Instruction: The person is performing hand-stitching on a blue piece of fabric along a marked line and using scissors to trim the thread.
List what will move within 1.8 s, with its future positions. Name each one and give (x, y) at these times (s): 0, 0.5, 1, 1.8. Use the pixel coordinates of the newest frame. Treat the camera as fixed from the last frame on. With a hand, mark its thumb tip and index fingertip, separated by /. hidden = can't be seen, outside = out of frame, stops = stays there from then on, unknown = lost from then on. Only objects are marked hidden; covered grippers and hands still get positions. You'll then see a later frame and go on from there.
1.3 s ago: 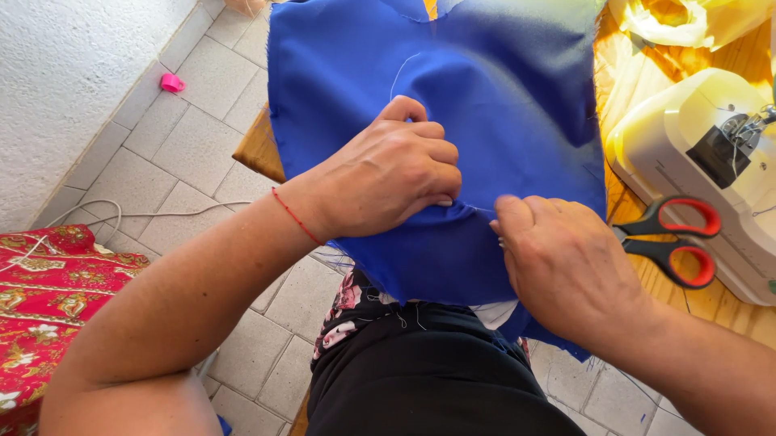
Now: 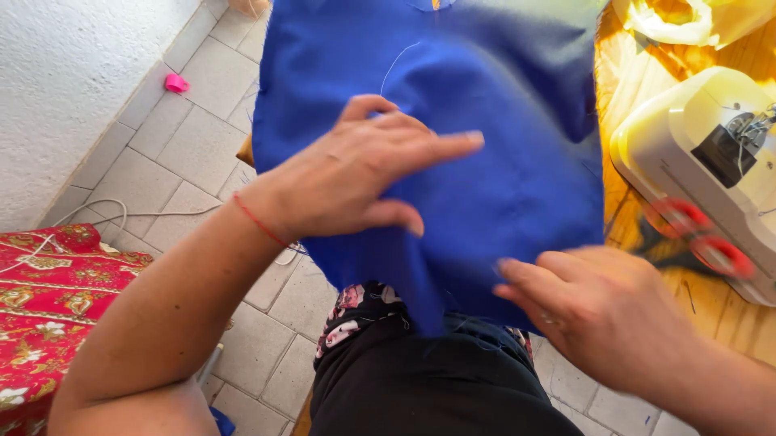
blue fabric piece: (436, 151) (431, 162) (172, 167) (390, 71)
scissors with red and black handles: (669, 246) (675, 180) (679, 128) hidden
left hand: (431, 241)/(476, 142) (381, 237)/(406, 113) (182, 243)/(134, 148) (351, 67)/outside
right hand: (499, 295)/(502, 271) (670, 333)/(692, 318) (568, 244)/(611, 216) unknown

